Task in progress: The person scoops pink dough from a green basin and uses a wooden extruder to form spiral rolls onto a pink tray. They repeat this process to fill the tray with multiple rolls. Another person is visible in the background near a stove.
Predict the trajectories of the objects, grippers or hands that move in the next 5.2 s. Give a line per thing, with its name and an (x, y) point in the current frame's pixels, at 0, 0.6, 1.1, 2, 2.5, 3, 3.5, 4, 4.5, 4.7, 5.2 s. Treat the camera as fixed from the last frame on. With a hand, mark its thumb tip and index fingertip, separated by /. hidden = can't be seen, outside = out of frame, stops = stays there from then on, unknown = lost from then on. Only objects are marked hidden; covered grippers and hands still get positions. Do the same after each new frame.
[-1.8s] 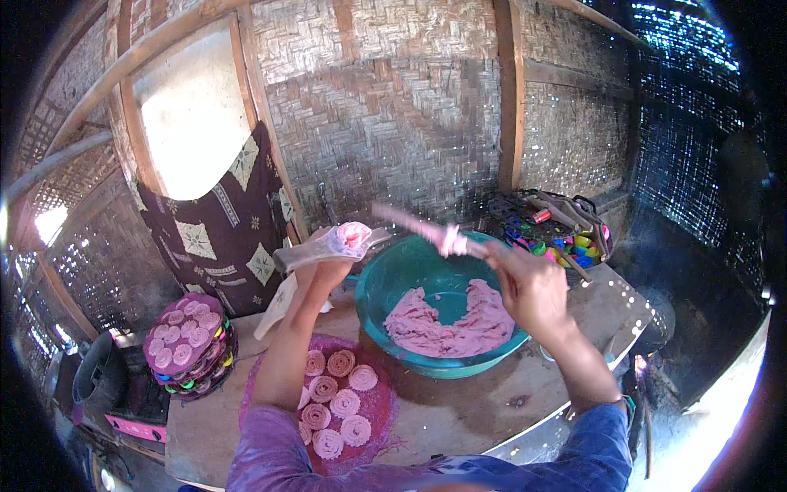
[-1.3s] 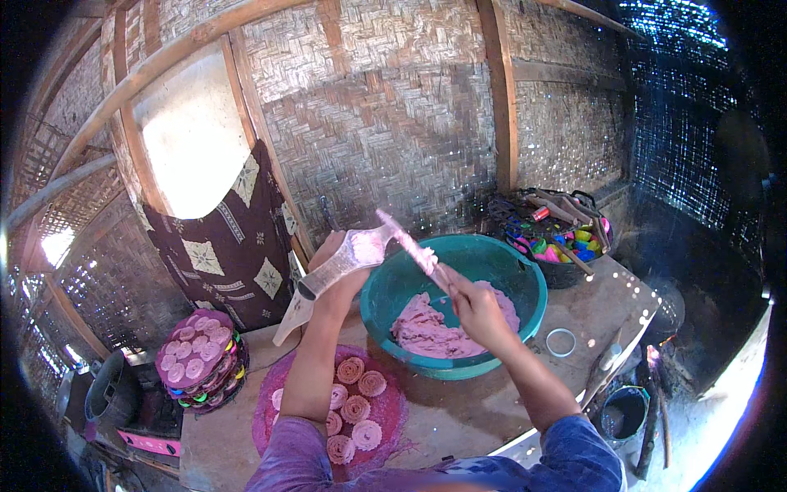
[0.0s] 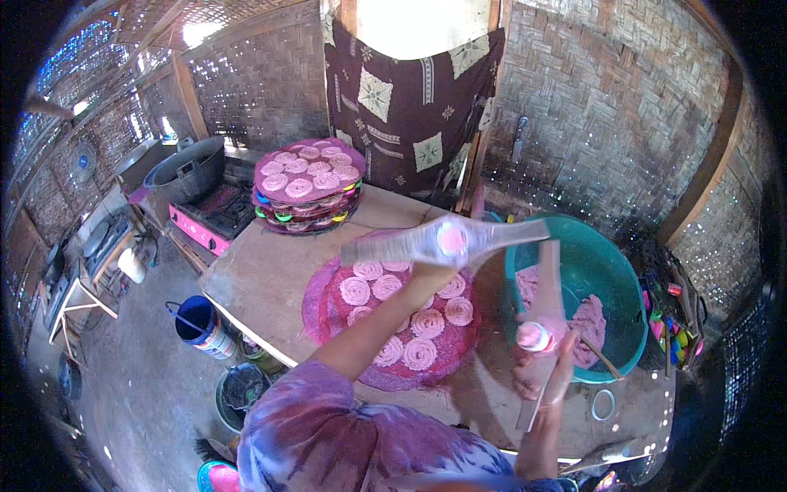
wooden extruder handle with brass barrel: (448, 242) (427, 330) (442, 351) (533, 335) (454, 348) (406, 329) (401, 322) (406, 323) (438, 309) (436, 309) (441, 302)
pale wooden plunger with white piston: (541, 330) (503, 326) (496, 342) (590, 341) (503, 300) (426, 304) (415, 297) (420, 302) (461, 294) (461, 294) (467, 289)
left hand: (475, 257)/(469, 241) (458, 375)/(462, 357) (447, 386)/(451, 369) (306, 294)/(300, 293) (408, 217)/(475, 177) (355, 249)/(378, 246) (338, 237)/(360, 233) (340, 237)/(362, 237) (392, 284)/(408, 306) (395, 305)/(405, 322) (389, 317)/(394, 323)
right hand: (578, 333)/(526, 323) (488, 382)/(524, 306) (544, 374)/(481, 360) (581, 359)/(517, 342) (516, 356)/(442, 371) (455, 327)/(438, 353) (451, 323)/(437, 343) (458, 331)/(446, 351) (490, 337)/(472, 351) (492, 337)/(470, 350) (489, 338)/(466, 345)

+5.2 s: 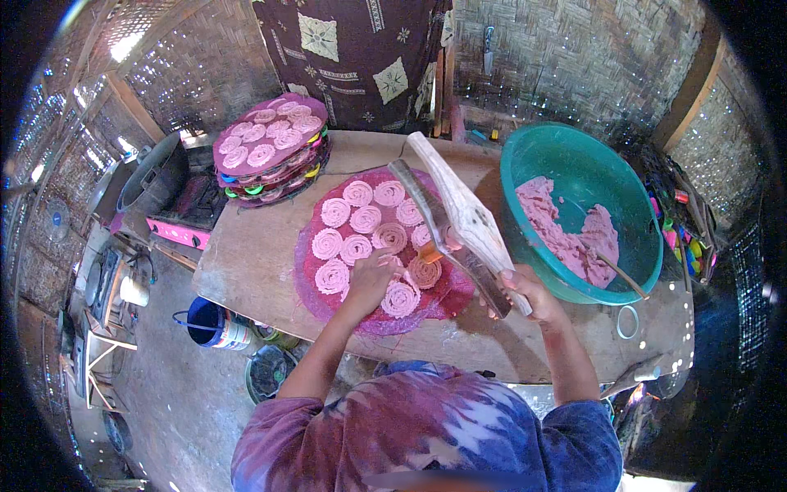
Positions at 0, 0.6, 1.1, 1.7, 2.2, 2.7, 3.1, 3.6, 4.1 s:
wooden extruder handle with brass barrel: (445, 241) (474, 252) (504, 308) (518, 316) (534, 325) (534, 325) (534, 325) (534, 325) hidden
pale wooden plunger with white piston: (471, 221) (507, 240) (493, 326) (503, 330) (524, 339) (540, 353) (540, 353) (540, 353) hidden
spare brown wooden plunger with white piston: (637, 374) (637, 374) (637, 374) (637, 374) (637, 374) (637, 374) (634, 370) (660, 303) (657, 298)
left hand: (393, 266)/(400, 270) (390, 301)/(388, 288) (299, 294)/(291, 289) (284, 290)/(279, 286) (290, 230)/(285, 227) (553, 349)/(562, 325) (630, 380)/(642, 355) (657, 307)/(666, 296) (656, 295)/(668, 279)
right hand: (506, 274)/(482, 284) (528, 301)/(503, 292) (509, 372)/(541, 336) (530, 363)/(543, 353) (526, 386)/(532, 381) (528, 465)/(535, 456) (574, 491)/(578, 487) (601, 480)/(603, 477) (642, 464)/(641, 462)

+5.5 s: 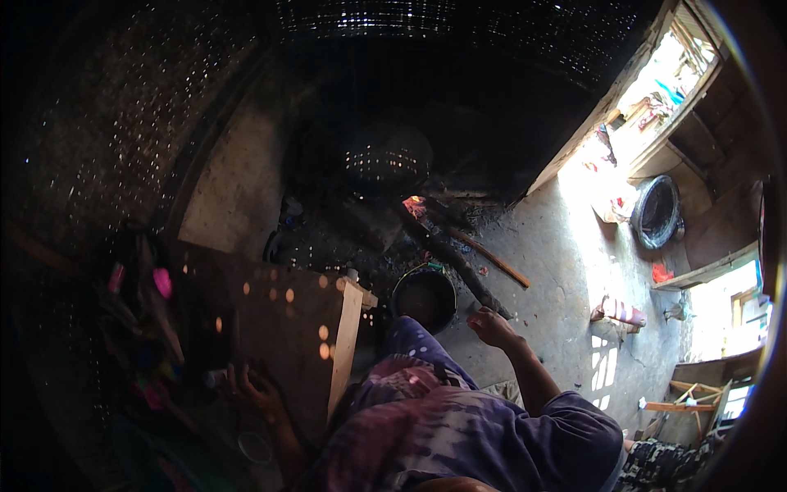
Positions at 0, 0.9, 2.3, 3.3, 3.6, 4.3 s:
black bucket with green handle: (423, 299) (420, 301) (533, 351) hidden hidden hidden
left hand: (248, 373)/(244, 367) (328, 356)/(302, 340) (325, 299)/(295, 297) (328, 346)/(287, 341) (338, 332)/(299, 327) (341, 336)/(316, 333)
right hand: (471, 325)/(470, 323) (433, 280)/(447, 277) (530, 359)/(531, 359) (563, 307)/(564, 311) (565, 265)/(569, 272) (595, 285)/(595, 288)

